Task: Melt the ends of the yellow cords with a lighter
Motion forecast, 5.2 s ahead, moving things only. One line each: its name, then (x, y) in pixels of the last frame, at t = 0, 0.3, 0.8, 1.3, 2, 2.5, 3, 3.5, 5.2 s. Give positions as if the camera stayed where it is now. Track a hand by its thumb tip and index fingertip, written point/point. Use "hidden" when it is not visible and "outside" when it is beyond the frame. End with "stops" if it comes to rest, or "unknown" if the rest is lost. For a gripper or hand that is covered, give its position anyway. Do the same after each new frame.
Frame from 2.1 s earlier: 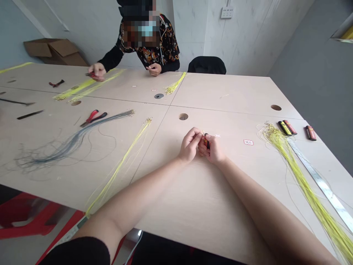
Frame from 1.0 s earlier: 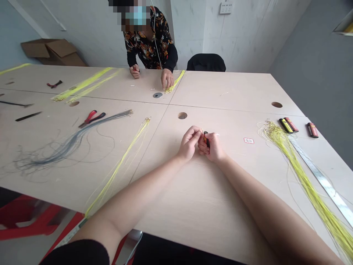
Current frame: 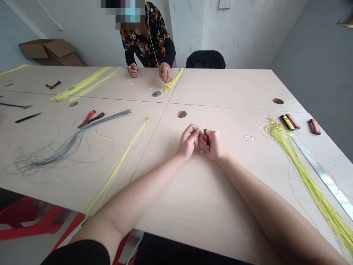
black and orange lighter: (206, 137) (217, 129) (216, 130) (215, 130) (216, 129) (218, 130) (218, 130) (216, 130) (220, 128)
yellow cord with gold bead: (200, 130) (198, 128) (201, 130) (201, 130) (202, 131) (202, 130) (202, 130) (202, 131) (208, 135)
left hand: (200, 129)/(199, 134) (198, 128)/(196, 133) (201, 130)/(198, 136) (201, 130)/(199, 136) (201, 130)/(200, 135) (200, 131)/(199, 135) (200, 131)/(199, 136) (201, 131)/(199, 136) (211, 145)/(205, 150)
right hand: (203, 128)/(206, 142) (205, 128)/(209, 135) (203, 129)/(203, 132) (204, 129)/(205, 132) (204, 127)/(205, 131) (203, 129)/(205, 129) (203, 129)/(204, 131) (203, 128)/(204, 132) (206, 128)/(208, 129)

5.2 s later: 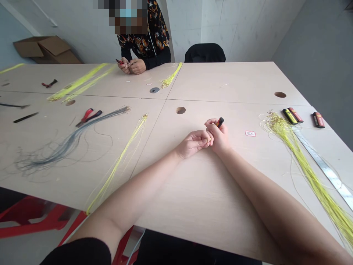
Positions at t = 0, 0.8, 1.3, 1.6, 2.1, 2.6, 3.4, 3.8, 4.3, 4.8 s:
yellow cord with gold bead: (207, 131) (205, 142) (208, 133) (200, 125) (199, 126) (200, 125) (203, 125) (204, 125) (202, 124) (201, 127)
left hand: (210, 141)/(204, 146) (208, 159)/(201, 162) (206, 138)/(201, 144) (193, 122)/(192, 127) (197, 125)/(197, 131) (198, 125)/(198, 131) (205, 126)/(206, 125) (206, 127)/(207, 129) (203, 125)/(203, 129) (204, 128)/(200, 133)
right hand: (206, 123)/(207, 125) (205, 127)/(206, 126) (209, 124)/(210, 125) (208, 122)/(209, 123) (202, 126)/(200, 124) (201, 125)/(201, 126) (204, 125)/(205, 125) (205, 125)/(206, 127) (203, 125)/(203, 127) (202, 126)/(202, 129)

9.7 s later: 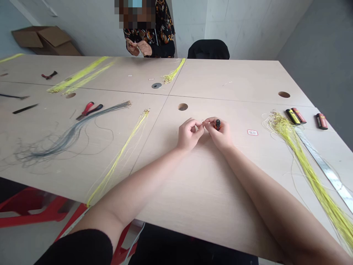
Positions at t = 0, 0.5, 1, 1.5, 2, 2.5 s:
black and orange lighter: (217, 124) (217, 125) (218, 123) (219, 121) (239, 115) (329, 89)
yellow cord with gold bead: (204, 123) (204, 123) (204, 124) (206, 124) (216, 126) (242, 114)
left hand: (204, 125)/(200, 131) (204, 125)/(201, 131) (205, 125)/(203, 130) (205, 128)/(204, 130) (207, 133)/(201, 126) (202, 131)/(200, 133)
right hand: (205, 124)/(204, 125) (205, 124)/(205, 126) (207, 123)/(207, 126) (206, 121)/(208, 125) (225, 110)/(228, 115) (298, 72)/(300, 85)

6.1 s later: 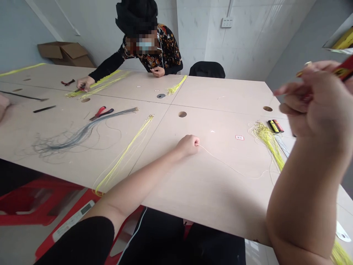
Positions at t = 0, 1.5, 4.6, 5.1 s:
black and orange lighter: (344, 70) (227, 109) (286, 134) (277, 129)
yellow cord with gold bead: (255, 177) (229, 151) (277, 181) (274, 177)
left hand: (195, 149)/(192, 145) (206, 140)/(203, 142) (200, 156)/(201, 151) (201, 156)/(201, 151)
right hand: (298, 76)/(309, 74) (217, 114)/(220, 116) (276, 136)/(285, 141) unknown

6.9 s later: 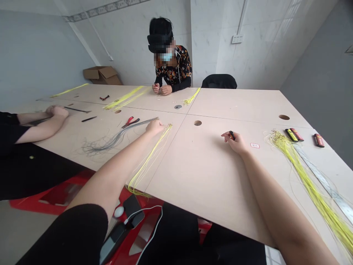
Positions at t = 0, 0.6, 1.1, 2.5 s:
black and orange lighter: (232, 135) (230, 136) (227, 136) (225, 140)
yellow cord with gold bead: hidden hidden (149, 158) (178, 164)
left hand: (166, 128)/(163, 129) (166, 130)/(164, 132) (165, 132)/(162, 130) (210, 139)/(211, 140)
right hand: (224, 136)/(221, 138) (223, 137)/(221, 138) (223, 138)/(220, 140) (218, 144)/(217, 143)

